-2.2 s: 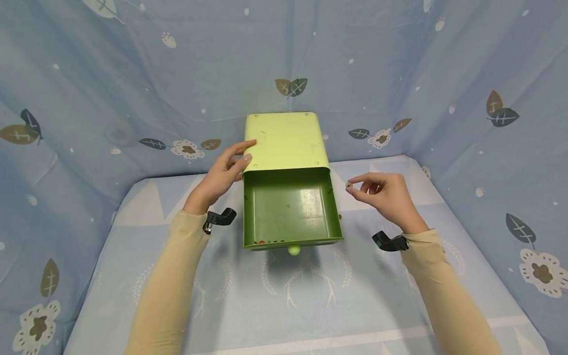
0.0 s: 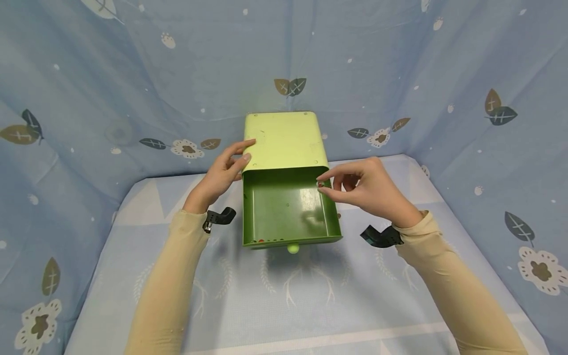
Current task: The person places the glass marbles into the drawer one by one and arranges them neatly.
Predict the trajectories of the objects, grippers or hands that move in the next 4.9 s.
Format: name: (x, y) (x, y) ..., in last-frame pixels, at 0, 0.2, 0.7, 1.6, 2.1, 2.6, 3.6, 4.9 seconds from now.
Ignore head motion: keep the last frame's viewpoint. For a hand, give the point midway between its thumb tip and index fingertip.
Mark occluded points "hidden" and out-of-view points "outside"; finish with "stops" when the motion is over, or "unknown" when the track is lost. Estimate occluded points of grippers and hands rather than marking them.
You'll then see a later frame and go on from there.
reddish glass marble: (320, 184) (315, 185) (306, 186) (284, 191) (275, 195) (266, 202) (263, 215) (257, 236)
right hand: (319, 188) (313, 189) (304, 191) (282, 196) (273, 198) (264, 206) (261, 218) (264, 216)

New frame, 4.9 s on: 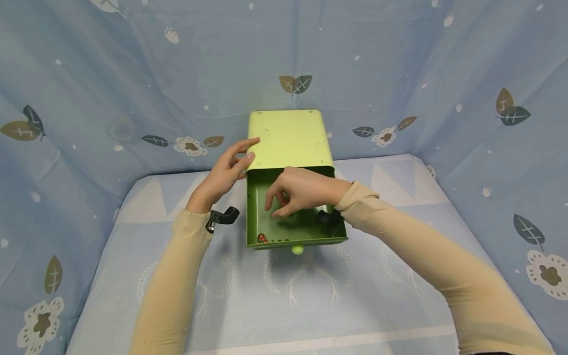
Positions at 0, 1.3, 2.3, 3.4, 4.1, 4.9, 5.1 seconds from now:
right hand: (268, 216) (284, 192) (320, 159) (348, 167) (348, 185) (345, 201) (344, 204)

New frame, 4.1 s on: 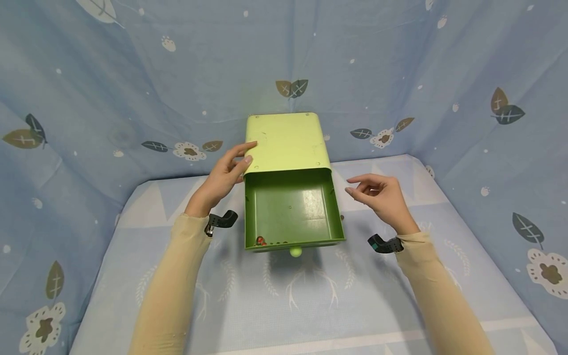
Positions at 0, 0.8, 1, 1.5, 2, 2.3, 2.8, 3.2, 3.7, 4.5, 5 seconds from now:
dark glass marble: (343, 217) (343, 217) (343, 217) (343, 217) (343, 217) (343, 217) (343, 217) (342, 216) (342, 216) (349, 207) (355, 192)
right hand: (346, 187) (343, 202) (343, 206) (341, 213) (341, 217) (341, 218) (340, 219) (339, 218) (340, 219) (346, 209) (353, 194)

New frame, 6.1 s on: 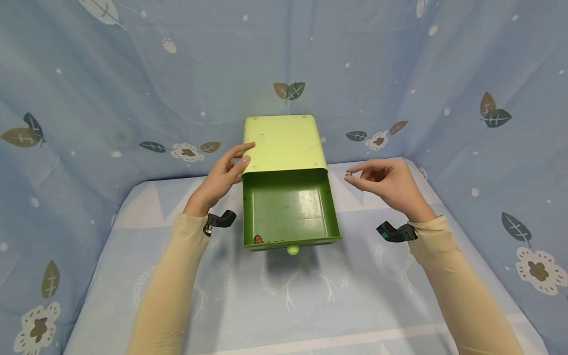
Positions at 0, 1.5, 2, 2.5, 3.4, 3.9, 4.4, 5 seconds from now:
dark glass marble: (348, 175) (305, 177) (286, 179) (270, 190) (264, 207) (265, 213) (266, 218) (267, 219)
right hand: (347, 178) (305, 181) (283, 184) (267, 195) (260, 211) (262, 217) (264, 222) (265, 223)

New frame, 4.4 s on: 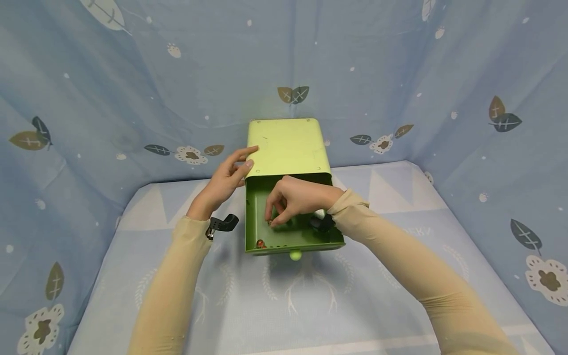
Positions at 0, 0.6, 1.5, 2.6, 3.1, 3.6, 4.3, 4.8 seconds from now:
dark glass marble: (269, 223) (270, 224) (269, 243) stops
right hand: (267, 226) (268, 228) (269, 221) (282, 201) (294, 203) (309, 224) (325, 251) (307, 265)

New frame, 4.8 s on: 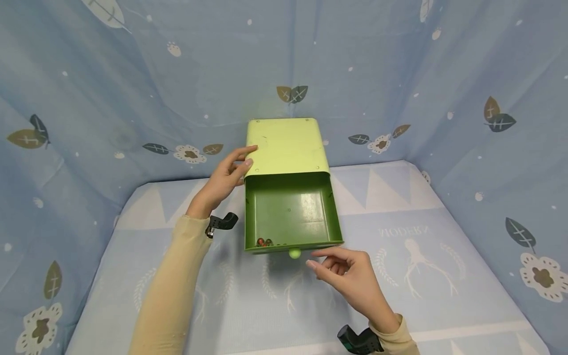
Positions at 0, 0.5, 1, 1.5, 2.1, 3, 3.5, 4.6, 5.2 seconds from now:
green plastic drawer with round knob: (292, 213) (292, 213) (292, 214) (293, 213) (293, 207) (291, 198) (290, 192) (287, 184) hidden
right hand: (306, 263) (289, 260) (288, 261) (288, 257) (289, 242) (285, 220) (283, 210) (280, 191) unknown

